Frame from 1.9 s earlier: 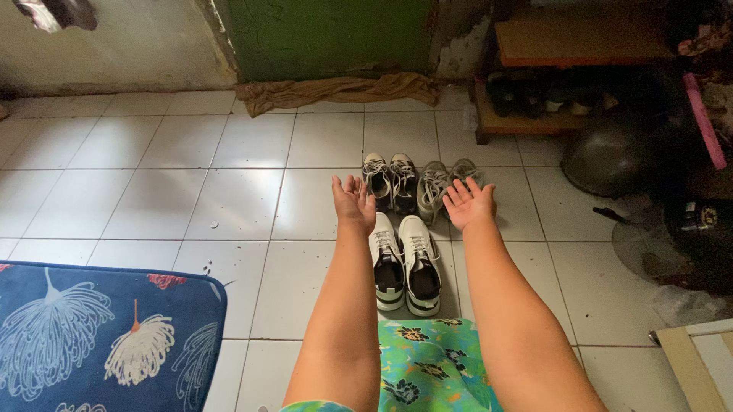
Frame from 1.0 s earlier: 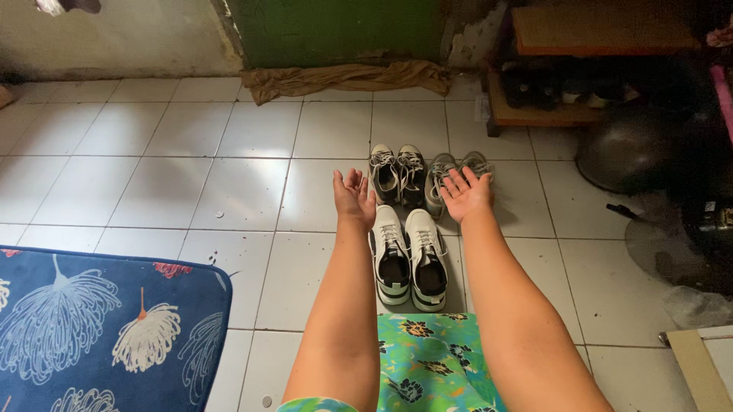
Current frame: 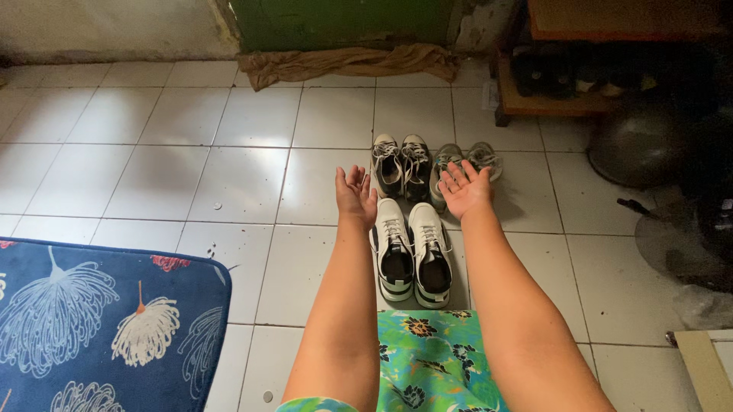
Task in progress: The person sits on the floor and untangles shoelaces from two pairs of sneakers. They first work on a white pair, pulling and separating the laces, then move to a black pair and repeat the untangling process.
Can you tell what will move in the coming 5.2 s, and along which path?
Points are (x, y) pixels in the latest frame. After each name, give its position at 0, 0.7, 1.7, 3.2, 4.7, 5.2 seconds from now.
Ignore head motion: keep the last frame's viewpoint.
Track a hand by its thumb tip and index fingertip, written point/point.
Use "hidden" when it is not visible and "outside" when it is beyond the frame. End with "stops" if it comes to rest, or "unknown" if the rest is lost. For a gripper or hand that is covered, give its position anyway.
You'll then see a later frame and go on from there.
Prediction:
white sneaker with black trim: (393, 250) (393, 250) (385, 232) stops
left hand: (336, 171)/(357, 165) (385, 236)/(373, 234) (379, 238)/(380, 228) (383, 235)/(379, 236) (381, 242)/(373, 225) (384, 241)/(383, 242)
right hand: (489, 168)/(463, 160) (415, 221)/(409, 219) (412, 220)/(409, 218) (402, 236)/(402, 238) (406, 228)/(408, 227) (403, 225)/(400, 223)

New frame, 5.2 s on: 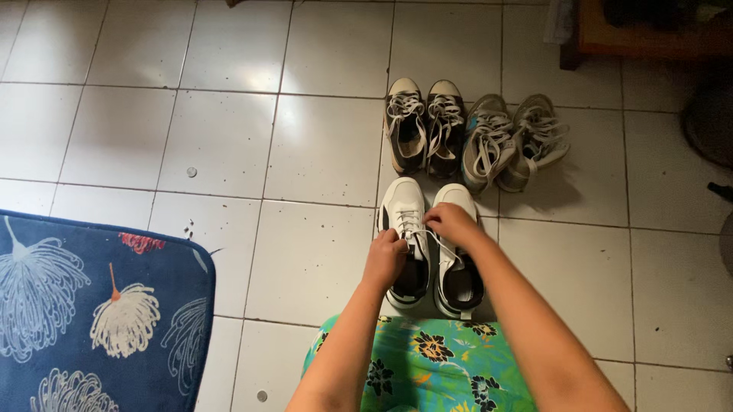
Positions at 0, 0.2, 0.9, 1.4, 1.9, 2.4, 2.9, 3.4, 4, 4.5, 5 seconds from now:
left hand: (404, 249)/(403, 250) (406, 238)/(400, 246) (399, 228)/(398, 228) (390, 226)/(383, 212) (381, 219)/(385, 218) (378, 216)/(376, 213) (398, 239)/(390, 224) (394, 244)/(390, 232) (396, 248)/(390, 216) (411, 230)/(406, 239) (403, 223)/(401, 221)
right hand: (428, 225)/(424, 221) (416, 230)/(416, 227) (416, 233)/(420, 232) (420, 234)/(425, 233) (422, 233)/(428, 232) (423, 231)/(428, 229) (422, 224)/(424, 222) (434, 226)/(434, 210) (445, 221)/(445, 230) (416, 227)/(418, 224) (415, 224)/(417, 223)

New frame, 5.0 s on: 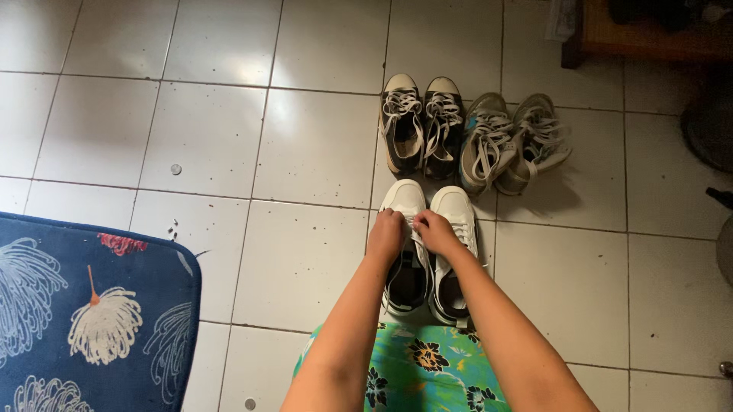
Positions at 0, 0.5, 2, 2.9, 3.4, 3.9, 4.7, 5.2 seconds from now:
white shoelace: (409, 225) (405, 224) (405, 222) (417, 230) (405, 225) (406, 222) (398, 222) (394, 218)
left hand: (402, 224)/(399, 221) (386, 213)/(388, 203) (396, 240)/(389, 238) (395, 242)/(391, 217) (413, 233)/(402, 242) (399, 225)/(396, 224) (374, 209)/(372, 203) (364, 201)/(362, 194)
right hand: (413, 225)/(416, 223) (417, 229)/(419, 221) (417, 223)/(414, 212) (463, 246)/(459, 239) (412, 226)/(413, 223) (411, 222)/(412, 222) (418, 226)/(422, 222) (419, 227)/(423, 221)

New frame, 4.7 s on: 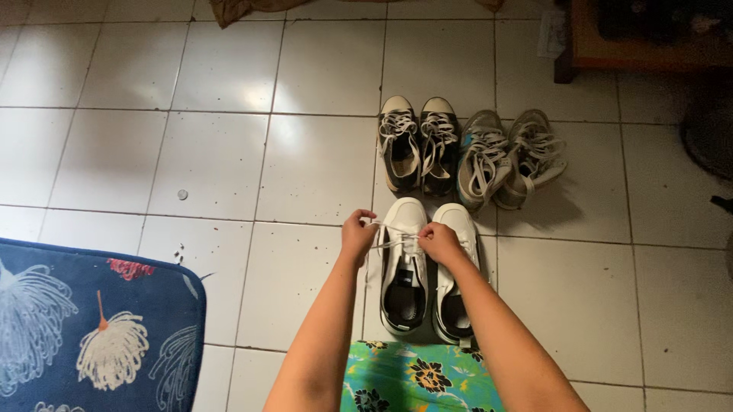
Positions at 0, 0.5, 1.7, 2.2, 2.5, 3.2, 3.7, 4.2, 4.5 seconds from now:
white shoelace: (399, 236) (394, 232) (405, 237) (397, 239) (393, 236) (429, 176) (398, 184) (328, 220) (329, 269)
left hand: (374, 223)/(372, 218) (364, 216)/(362, 209) (396, 256)/(389, 235) (397, 258)/(388, 233) (399, 262)/(382, 231) (394, 263)/(367, 225) (433, 203)/(371, 139) (307, 194)/(323, 202) (331, 224)/(333, 229)
right hand: (419, 240)/(422, 236) (419, 240)/(423, 235) (459, 233)/(454, 236) (410, 232)/(412, 227) (410, 227)/(410, 225) (444, 114)/(445, 111) (422, 143)/(423, 132) (392, 215)/(393, 222) (405, 272)/(402, 265)

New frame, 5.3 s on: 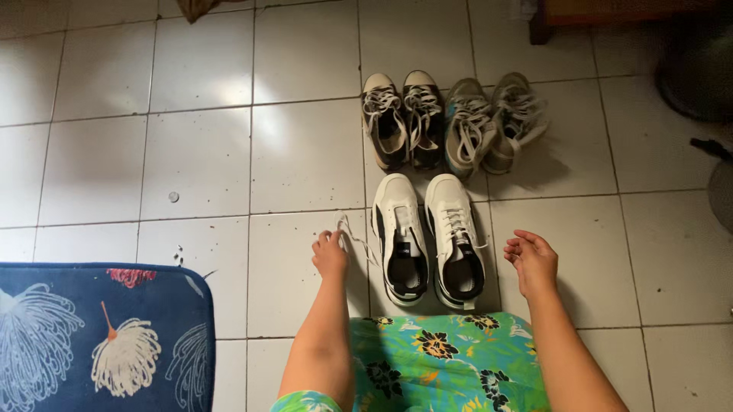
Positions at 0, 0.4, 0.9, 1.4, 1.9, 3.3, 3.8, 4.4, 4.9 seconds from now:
white shoelace: (356, 237) (338, 243) stops
left hand: (340, 251)/(340, 231) (444, 243)/(443, 236) (435, 244)/(438, 231) (432, 226)/(430, 227) (406, 206)/(411, 194) (437, 253)/(422, 234) (437, 247)/(434, 237) (434, 231)/(430, 231) (431, 224)/(431, 229)
right hand: (520, 241)/(515, 234) (492, 236)/(484, 233) (461, 242)/(458, 224) (455, 246)/(454, 237) (461, 246)/(456, 235) (458, 229)/(468, 228) (476, 235)/(468, 233) (444, 229)/(447, 226) (464, 226)/(464, 224)

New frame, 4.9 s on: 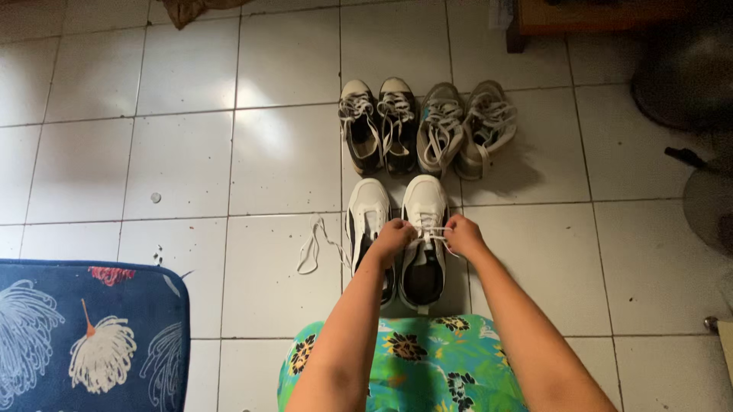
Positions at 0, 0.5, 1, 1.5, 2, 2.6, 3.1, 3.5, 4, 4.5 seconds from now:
white shoelace: (428, 229) (412, 216) (414, 224) (420, 214) (415, 216) (416, 223) (417, 226) (420, 218) (422, 222) (444, 203)
left hand: (413, 226)/(414, 231) (401, 220)/(398, 207) (399, 223)/(402, 209) (389, 218)/(385, 217) (407, 217)/(405, 214) (403, 223)/(400, 221) (398, 233)/(398, 216) (387, 204)/(386, 202) (424, 244)/(397, 221) (415, 244)/(404, 229)
right hand: (447, 228)/(448, 226) (457, 214)/(452, 211) (440, 218)/(437, 217) (470, 216)/(469, 215) (423, 211)/(420, 207) (423, 219)/(423, 223) (437, 221)/(440, 216) (444, 223)/(445, 218) (432, 214)/(426, 210) (473, 192)/(473, 186)

